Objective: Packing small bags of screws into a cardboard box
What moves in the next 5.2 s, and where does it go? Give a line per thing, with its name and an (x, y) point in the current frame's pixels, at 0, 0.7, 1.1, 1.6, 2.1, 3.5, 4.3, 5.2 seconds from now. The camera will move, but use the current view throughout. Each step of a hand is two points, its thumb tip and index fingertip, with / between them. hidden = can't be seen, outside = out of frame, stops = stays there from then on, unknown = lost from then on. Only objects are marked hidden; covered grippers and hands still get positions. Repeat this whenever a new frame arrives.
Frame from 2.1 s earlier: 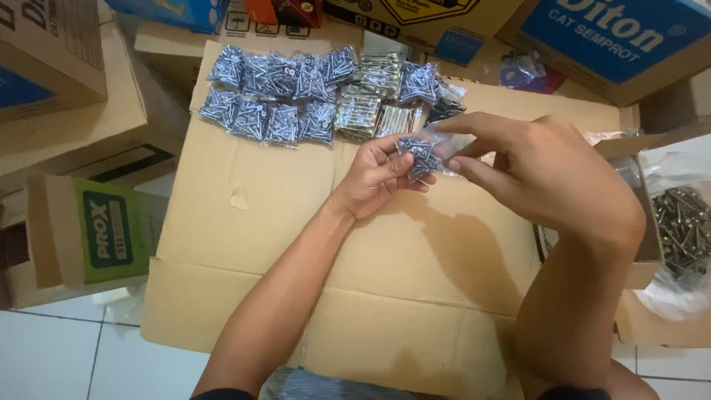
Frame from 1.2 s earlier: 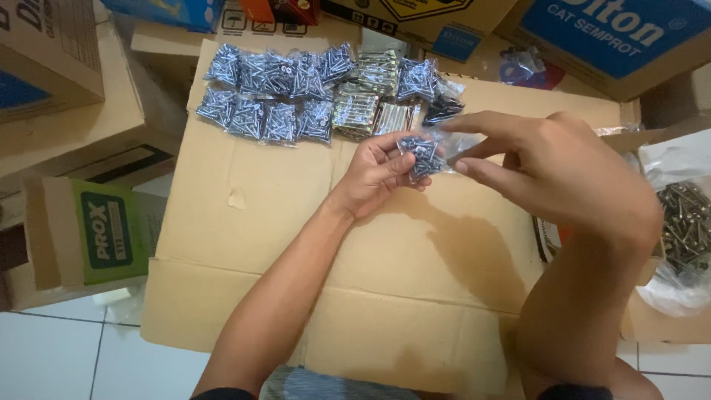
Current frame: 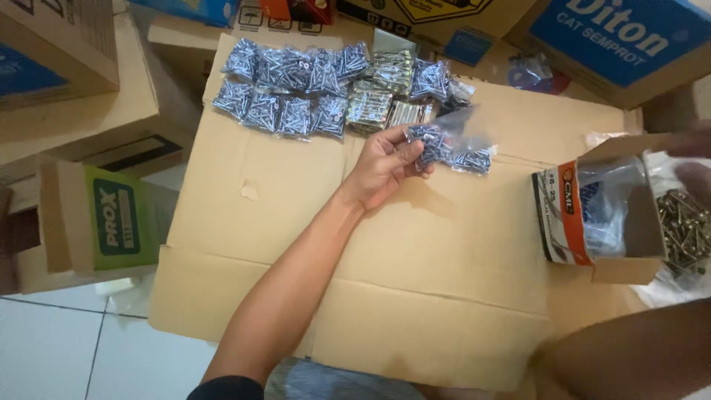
small clear bag of silver screws: (433, 141) (406, 120) (406, 120) (419, 125) (448, 165) (431, 129) stops
left hand: (420, 146)/(429, 134) (389, 124)/(401, 107) (391, 125)/(390, 126) (404, 135)/(416, 111) (439, 174)/(452, 147) (413, 137)/(422, 113) stops
right hand: (656, 169)/(637, 175) (585, 218)/(592, 221) (580, 206)/(571, 207) (615, 190)/(614, 184) (487, 164)/(494, 159) (475, 135)/(463, 108) (446, 159)/(418, 120) (461, 150)/(436, 120)

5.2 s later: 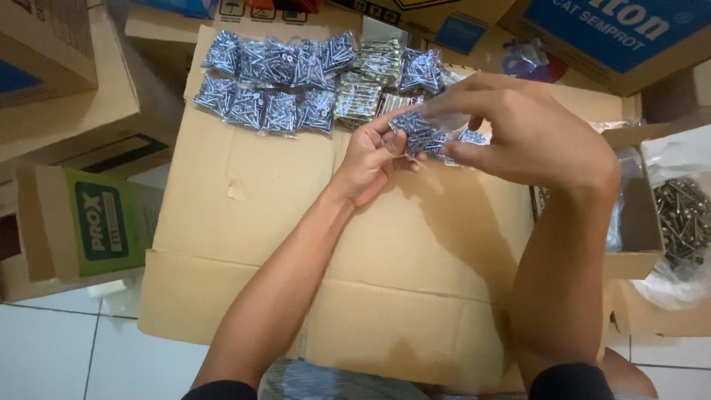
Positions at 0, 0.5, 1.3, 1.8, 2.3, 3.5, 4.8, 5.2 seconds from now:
small clear bag of silver screws: (420, 130) (420, 124) (377, 92) (310, 70) (325, 72) (451, 182) (445, 181) (444, 179)
left hand: (403, 136)/(417, 107) (404, 133)/(411, 104) (364, 107)/(372, 85) (300, 85)/(304, 79) (316, 89)/(324, 68) (440, 192)/(454, 161) (437, 190)/(458, 156) (439, 183)/(459, 155)
right hand: (450, 147)/(423, 116) (465, 116)/(456, 109) (655, 146)/(653, 126) (601, 197)/(568, 193) (586, 213)/(566, 222) (504, 182)/(514, 172) (499, 214)/(464, 190) (490, 207)/(459, 180)

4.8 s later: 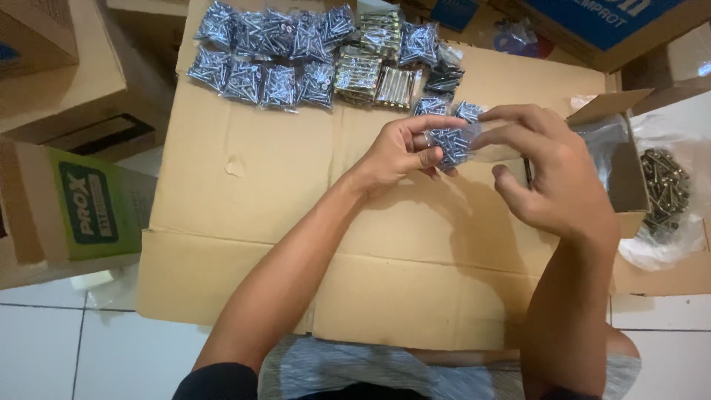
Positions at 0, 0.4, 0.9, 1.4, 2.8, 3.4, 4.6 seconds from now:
small clear bag of silver screws: (453, 146) (452, 144) (453, 141) (451, 138) (390, 77) (397, 80) (451, 134)
left hand: (446, 154)/(462, 123) (447, 148)/(464, 121) (447, 143)/(461, 120) (448, 141)/(459, 117) (374, 79)/(384, 53) (382, 84)/(393, 58) (443, 136)/(455, 112)
right hand: (508, 173)/(474, 151) (499, 167)/(468, 143) (499, 144)/(495, 153) (484, 154)/(484, 126) (569, 181)/(549, 179) (570, 170)/(558, 177) (522, 115)/(512, 114)

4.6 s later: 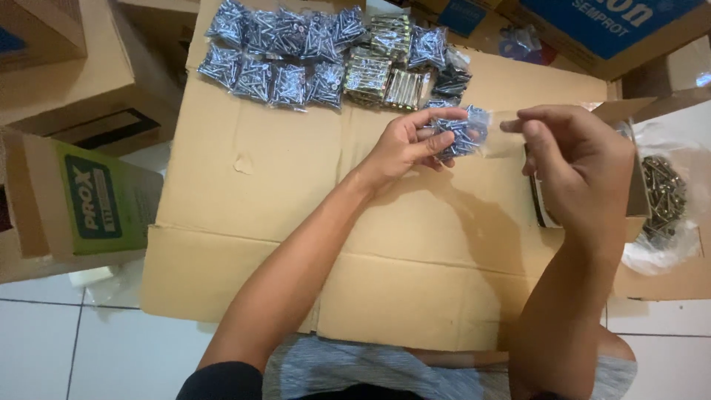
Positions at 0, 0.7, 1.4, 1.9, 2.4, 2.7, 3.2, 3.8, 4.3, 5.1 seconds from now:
small clear bag of silver screws: (461, 137) (455, 135) (438, 104) (449, 113) (451, 112) (446, 108) (376, 57) (383, 64) stops
left hand: (453, 138)/(465, 115) (452, 137)/(463, 114) (432, 106)/(432, 74) (440, 113)/(441, 92) (440, 115)/(441, 95) (432, 111)/(434, 92) (361, 64)/(364, 42) (372, 69)/(375, 48) (375, 70)/(379, 48) (377, 70)/(381, 49)
right hand: (534, 119)/(523, 118) (462, 163)/(470, 135) (462, 90)/(457, 89) (477, 109)/(480, 100) (487, 106)/(487, 102) (495, 104)/(502, 95) (602, 170)/(585, 164) (566, 170)/(560, 171) (568, 177)/(556, 172) (559, 175)/(545, 173)

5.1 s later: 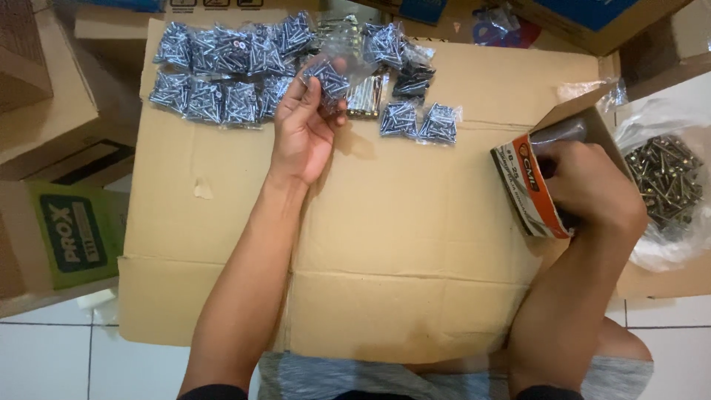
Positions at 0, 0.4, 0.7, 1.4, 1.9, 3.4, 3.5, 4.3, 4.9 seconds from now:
small clear bag of silver screws: (329, 78) (329, 78) (331, 78) (371, 106) (408, 141) (385, 117) (356, 94) (313, 75) (316, 75)
left hand: (316, 83)/(321, 58) (317, 83)/(324, 57) (318, 84)/(325, 58) (356, 112)/(365, 86) (397, 142)/(407, 120) (369, 117)/(382, 94) (340, 99)/(348, 75) (294, 79)/(301, 52) (298, 81)/(304, 54)
right hand: (530, 175)/(518, 173) (531, 176)/(520, 176) (530, 177)/(522, 171) (562, 139)/(577, 136) (455, 132)/(471, 146) (499, 135)/(507, 128) (572, 134)/(561, 118) (548, 172)/(537, 161) (541, 175)/(540, 177)

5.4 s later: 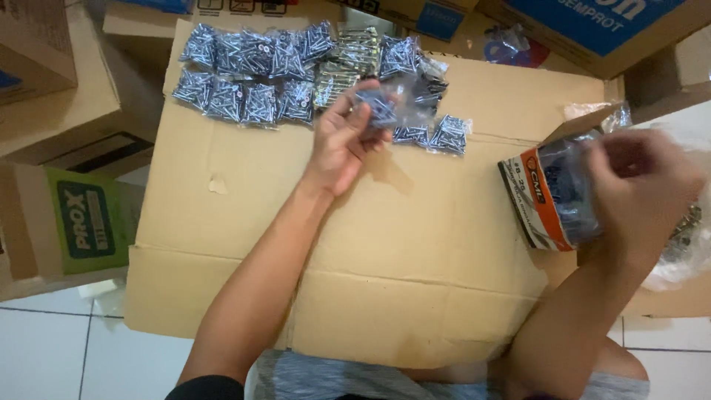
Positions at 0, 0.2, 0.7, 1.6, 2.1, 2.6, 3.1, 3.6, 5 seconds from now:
small clear bag of silver screws: (382, 108) (421, 143) (427, 153) (419, 142) (421, 147) (418, 142) (421, 146) (419, 146) (416, 136)
left hand: (366, 110)/(376, 87) (416, 145)/(422, 122) (421, 152)/(428, 132) (412, 137)/(419, 117) (417, 144)/(424, 121) (415, 141)/(422, 119) (416, 146)/(423, 121) (416, 146)/(425, 121) (406, 139)/(415, 115)
right hand: (595, 143)/(600, 142) (528, 143)/(538, 151) (461, 166)/(482, 176) (445, 169)/(454, 166) (436, 173)/(442, 162) (431, 173)/(431, 153) (432, 174)/(436, 147) (423, 187)/(425, 146) (487, 149)/(499, 136)

